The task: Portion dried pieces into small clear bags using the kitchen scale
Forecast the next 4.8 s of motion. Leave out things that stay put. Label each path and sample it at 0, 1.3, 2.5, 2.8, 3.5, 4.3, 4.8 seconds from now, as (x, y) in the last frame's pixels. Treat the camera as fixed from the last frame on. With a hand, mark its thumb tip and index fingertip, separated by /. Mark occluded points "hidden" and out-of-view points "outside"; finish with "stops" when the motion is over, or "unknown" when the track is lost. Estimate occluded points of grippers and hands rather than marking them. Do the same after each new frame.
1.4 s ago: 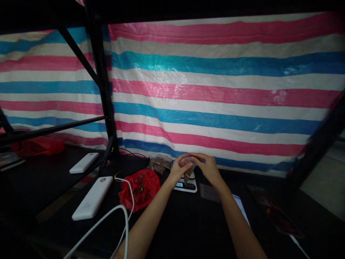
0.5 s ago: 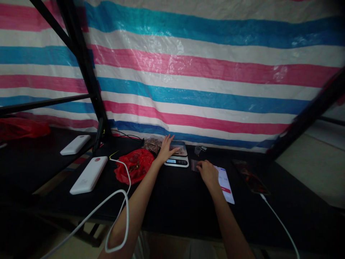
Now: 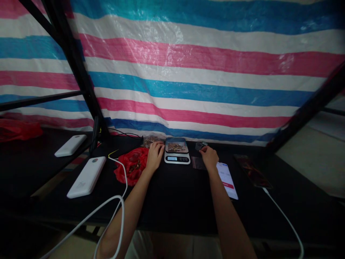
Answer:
left hand: (164, 147)/(166, 146) (165, 147)/(168, 149) (179, 138)/(180, 132) (177, 140)/(178, 134) (183, 143)/(181, 136) (157, 139)/(158, 137) (168, 149)/(169, 147)
right hand: (202, 150)/(202, 150) (190, 154)/(188, 153) (195, 136)/(194, 134) (179, 134)/(174, 133) (191, 140)/(185, 137) (191, 146)/(188, 143) (189, 147)/(187, 145)

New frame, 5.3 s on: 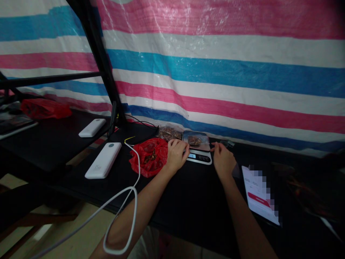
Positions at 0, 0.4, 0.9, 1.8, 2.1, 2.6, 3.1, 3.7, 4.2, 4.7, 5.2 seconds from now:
small clear bag of dried pieces: (196, 141) (196, 141) (196, 141) (196, 141) (196, 141) (203, 140) (201, 140) (198, 142) (197, 136) (203, 139) (196, 141)
left hand: (188, 147)/(189, 148) (172, 153)/(178, 154) (137, 150)/(144, 152) (144, 147)/(149, 154) (163, 152)/(166, 155) (211, 145)/(209, 135) (205, 137)/(204, 128) (204, 137)/(204, 130) (207, 138)/(206, 127) (209, 143)/(208, 129) (160, 130)/(164, 132)
right hand: (217, 144)/(213, 146) (186, 148)/(185, 140) (152, 156)/(147, 157) (161, 146)/(159, 145) (190, 139)/(188, 138) (221, 141)/(217, 140) (211, 129)/(207, 130) (204, 129)/(198, 131) (220, 133)/(216, 131) (229, 143)/(225, 141) (224, 143)/(223, 140)

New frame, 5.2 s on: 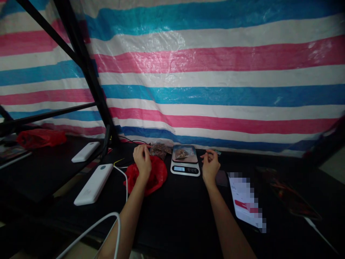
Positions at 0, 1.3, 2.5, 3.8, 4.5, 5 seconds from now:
small clear bag of dried pieces: (183, 154) (183, 154) (183, 166) (177, 164) (177, 169) (181, 166)
left hand: (147, 148)/(152, 149) (161, 154)/(163, 156) (177, 162)/(177, 160) (171, 155)/(171, 155) (174, 159)/(174, 160) (178, 161)/(179, 161)
right hand: (207, 153)/(207, 151) (192, 156)/(194, 155) (185, 156)/(186, 151) (183, 157)/(182, 157) (181, 160)/(181, 161) (182, 159)/(183, 159)

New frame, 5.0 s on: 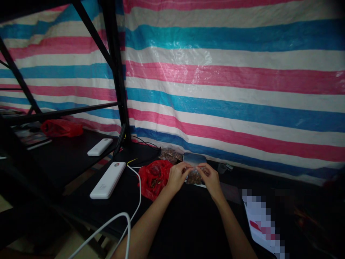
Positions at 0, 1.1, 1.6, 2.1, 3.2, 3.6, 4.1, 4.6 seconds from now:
small clear bag of dried pieces: (194, 175) (195, 176) (199, 171) (198, 173) (177, 159) (170, 154) stops
white cable with yellow tag: (140, 183) (140, 183) (140, 183) (140, 183) (140, 183) (124, 170) (127, 177) (125, 185)
left hand: (193, 169)/(194, 169) (191, 168)/(193, 168) (198, 173)/(197, 170) (199, 174)/(199, 173) (120, 170)/(110, 163) (120, 172)/(110, 163) (121, 173)/(112, 159) (120, 185)/(106, 169)
right hand: (197, 167)/(197, 168) (194, 169)/(194, 168) (203, 164)/(201, 164) (201, 165)/(202, 168) (152, 156)/(148, 153) (134, 170)/(135, 170) (133, 170)/(132, 167) (128, 160)/(130, 159)

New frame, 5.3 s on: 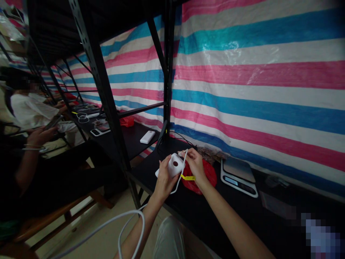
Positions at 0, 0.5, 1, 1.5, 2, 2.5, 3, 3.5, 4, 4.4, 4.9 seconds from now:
white power bank with round display: (170, 167) (172, 166) (172, 167) (166, 167) (166, 167) (162, 167) stops
white cable with yellow tag: (182, 173) (177, 172) (179, 175) (167, 164) (173, 155) (170, 165) stops
empty small clear zip bag: hidden hidden hidden hidden hidden hidden (283, 209) (267, 201) (257, 189) (253, 185) (245, 170)
left hand: (178, 173)/(171, 157) (179, 174)/(174, 156) (180, 173)/(177, 157) (172, 170)/(169, 148) (174, 150)/(179, 144) (241, 189)/(248, 191) (235, 182)/(240, 186) (238, 186)/(243, 190) (251, 194)/(253, 188) (251, 189)/(253, 188) (233, 174)/(238, 174)
right hand: (182, 152)/(185, 155) (182, 153)/(180, 152) (183, 156)/(182, 154) (196, 171)/(192, 166) (254, 187)/(246, 184) (266, 198)/(256, 184) (267, 198)/(258, 190) (267, 199)/(264, 192) (262, 188)/(258, 181) (258, 188)/(253, 183) (259, 188)/(258, 178)

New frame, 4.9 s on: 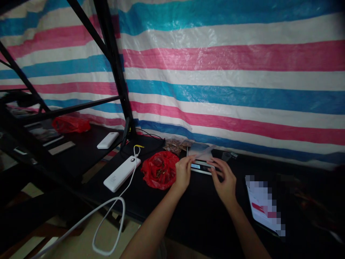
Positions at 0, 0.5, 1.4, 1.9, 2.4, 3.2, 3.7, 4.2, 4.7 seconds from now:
empty small clear zip bag: (201, 154) (200, 159) (180, 149) (174, 153) (194, 164) (199, 161) (197, 162) stops
left hand: (192, 161)/(197, 159) (200, 168)/(197, 167) (183, 153)/(185, 151) (179, 150)/(180, 153) (197, 165)/(194, 165) (196, 169)/(199, 161) (202, 170)/(198, 153) (198, 167)/(196, 153) (200, 168)/(195, 151)
right hand: (212, 169)/(211, 159) (202, 170)/(200, 165) (194, 152)/(193, 144) (184, 144)/(182, 138) (194, 162)/(192, 161) (198, 161)/(197, 158) (198, 159)/(198, 156) (194, 162)/(194, 163) (198, 159)/(197, 160)

